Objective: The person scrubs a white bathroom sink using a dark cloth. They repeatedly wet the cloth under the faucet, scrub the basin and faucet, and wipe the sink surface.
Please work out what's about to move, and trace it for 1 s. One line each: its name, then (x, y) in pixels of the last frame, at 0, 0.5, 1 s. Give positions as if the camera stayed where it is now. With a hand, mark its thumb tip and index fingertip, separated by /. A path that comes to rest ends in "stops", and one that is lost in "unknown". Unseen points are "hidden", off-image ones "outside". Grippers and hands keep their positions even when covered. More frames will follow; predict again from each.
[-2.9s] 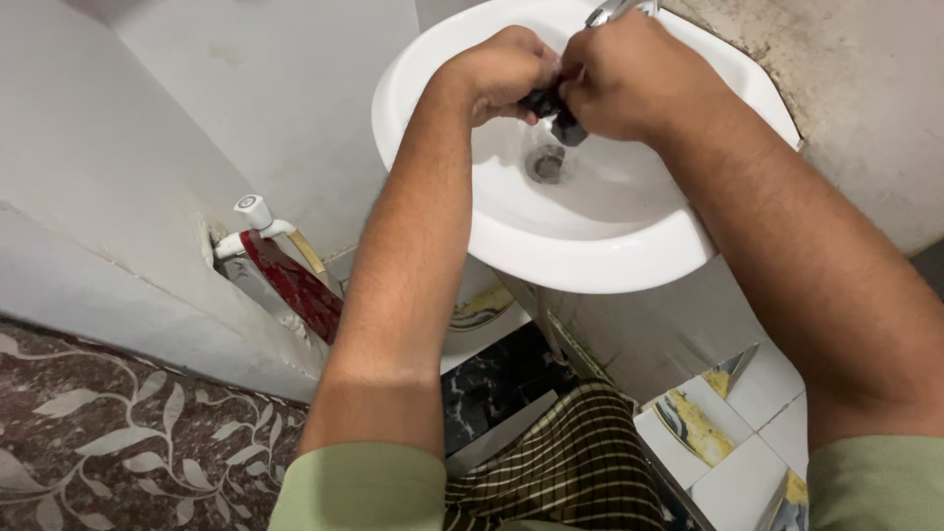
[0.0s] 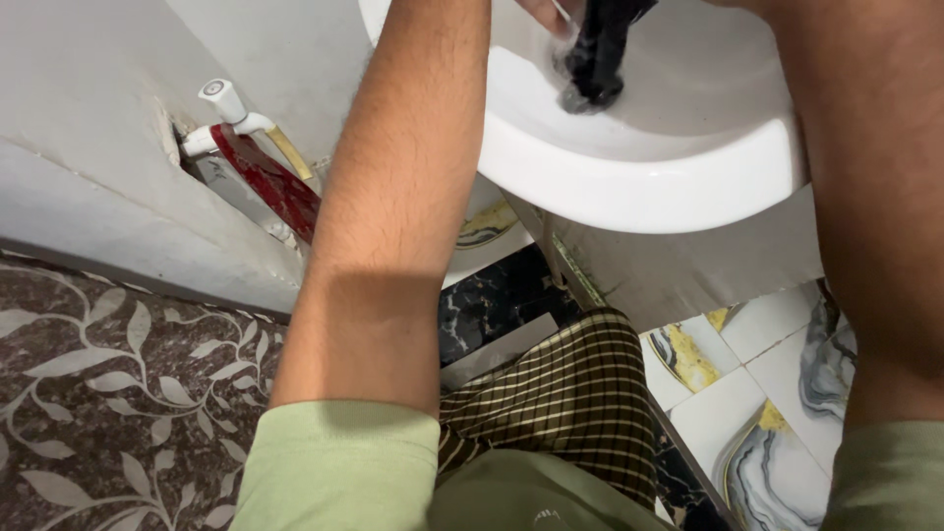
left hand: (600, 11)/(587, 26) (595, 43)/(578, 42) outside

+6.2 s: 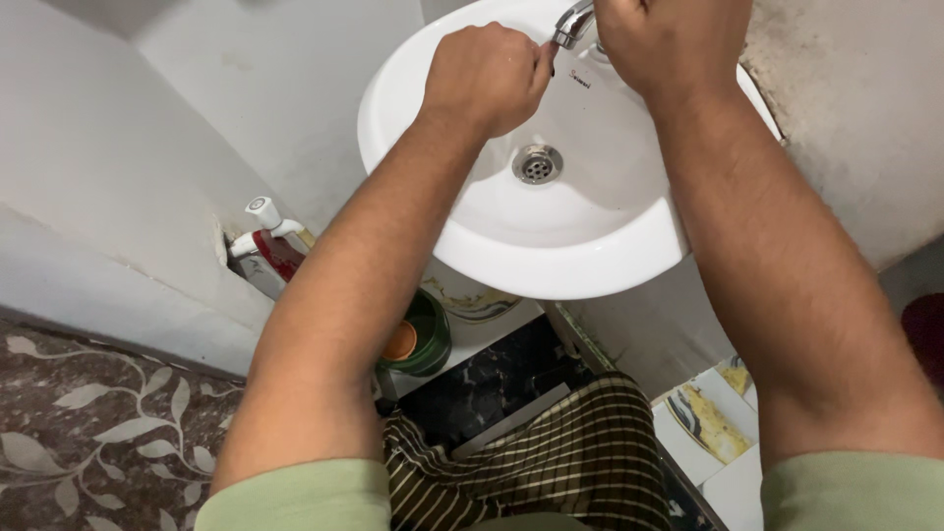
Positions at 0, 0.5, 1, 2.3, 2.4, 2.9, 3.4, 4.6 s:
dark cloth: hidden (525, 84) (535, 96) (464, 209) (459, 208) (684, 119) (708, 139) (372, 100)
left hand: (548, 52)/(515, 89) (548, 80)/(540, 70) (511, 57)/(528, 55) (450, 117)/(456, 110) (448, 121)/(459, 119) (446, 130)/(459, 129) (451, 132)/(462, 132) (442, 362)/(435, 359)

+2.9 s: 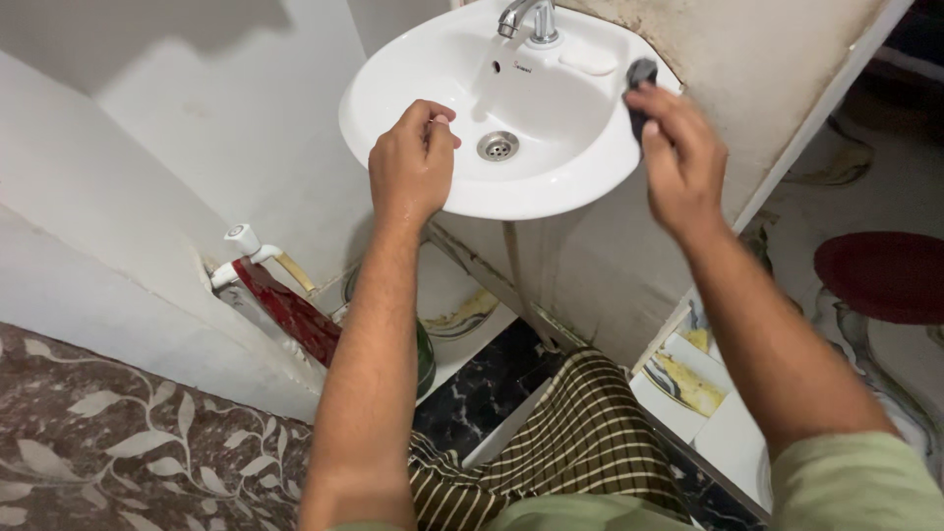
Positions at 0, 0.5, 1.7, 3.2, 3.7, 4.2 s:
dark cloth: (640, 89) (662, 104) (358, 106) hidden hidden (533, 172)
left hand: (438, 119)/(448, 120) (443, 120)/(452, 121) (445, 349)/(438, 347) unknown
right hand: (652, 128)/(637, 100) (664, 147)/(651, 120) (378, 144)/(367, 139) unknown

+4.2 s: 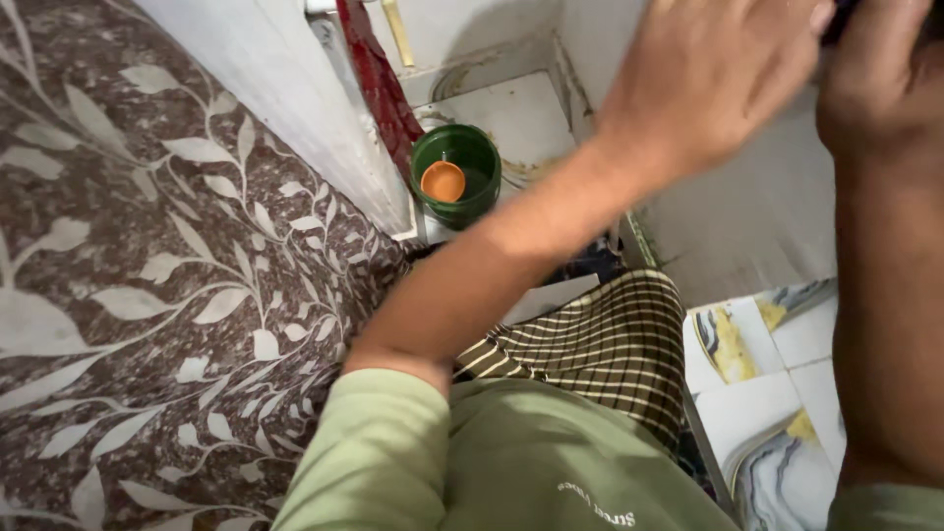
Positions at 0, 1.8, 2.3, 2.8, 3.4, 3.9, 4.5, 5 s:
dark cloth: (836, 21) (825, 19) outside outside (845, 27) outside (843, 19) outside
left hand: (805, 63)/(816, 3) (813, 59)/outside unknown

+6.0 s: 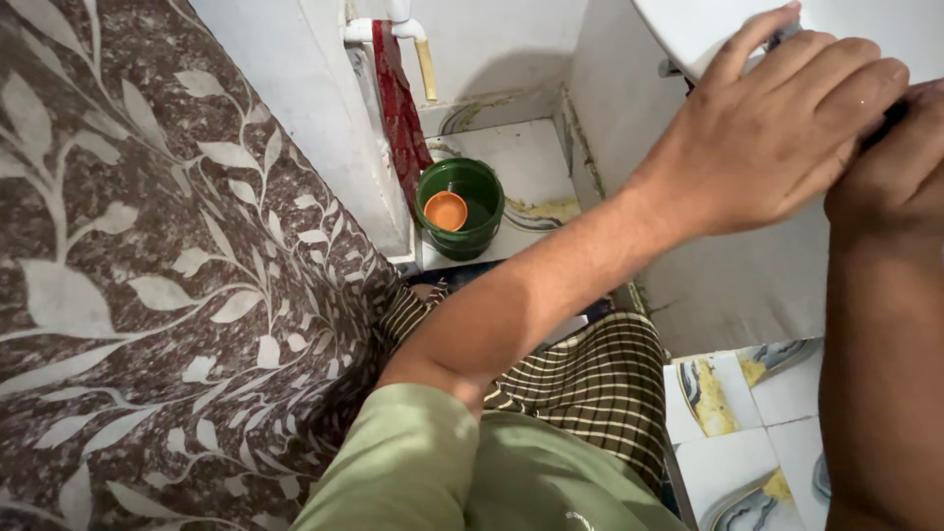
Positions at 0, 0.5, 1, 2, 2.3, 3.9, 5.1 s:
dark cloth: (887, 121) (712, 7) (732, 30) (715, 18) (709, 14) (781, 37) (722, 41)
left hand: (857, 125)/(900, 65) (702, 1)/outside (724, 39)/outside unknown
right hand: (926, 119)/(892, 97) (928, 125)/(890, 108) (929, 119)/(886, 103) (935, 126)/(885, 116) (934, 123)/(882, 114) (920, 95)/(860, 95) (923, 100)/(863, 106)

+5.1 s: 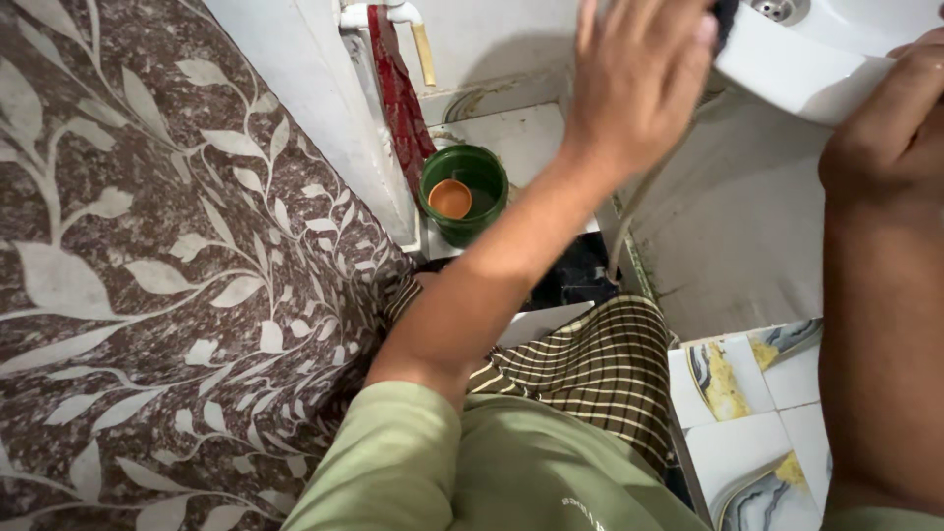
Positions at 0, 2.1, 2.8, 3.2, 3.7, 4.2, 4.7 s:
dark cloth: (723, 22) hidden (734, 50) (756, 36) (776, 32) (831, 26) (809, 37)

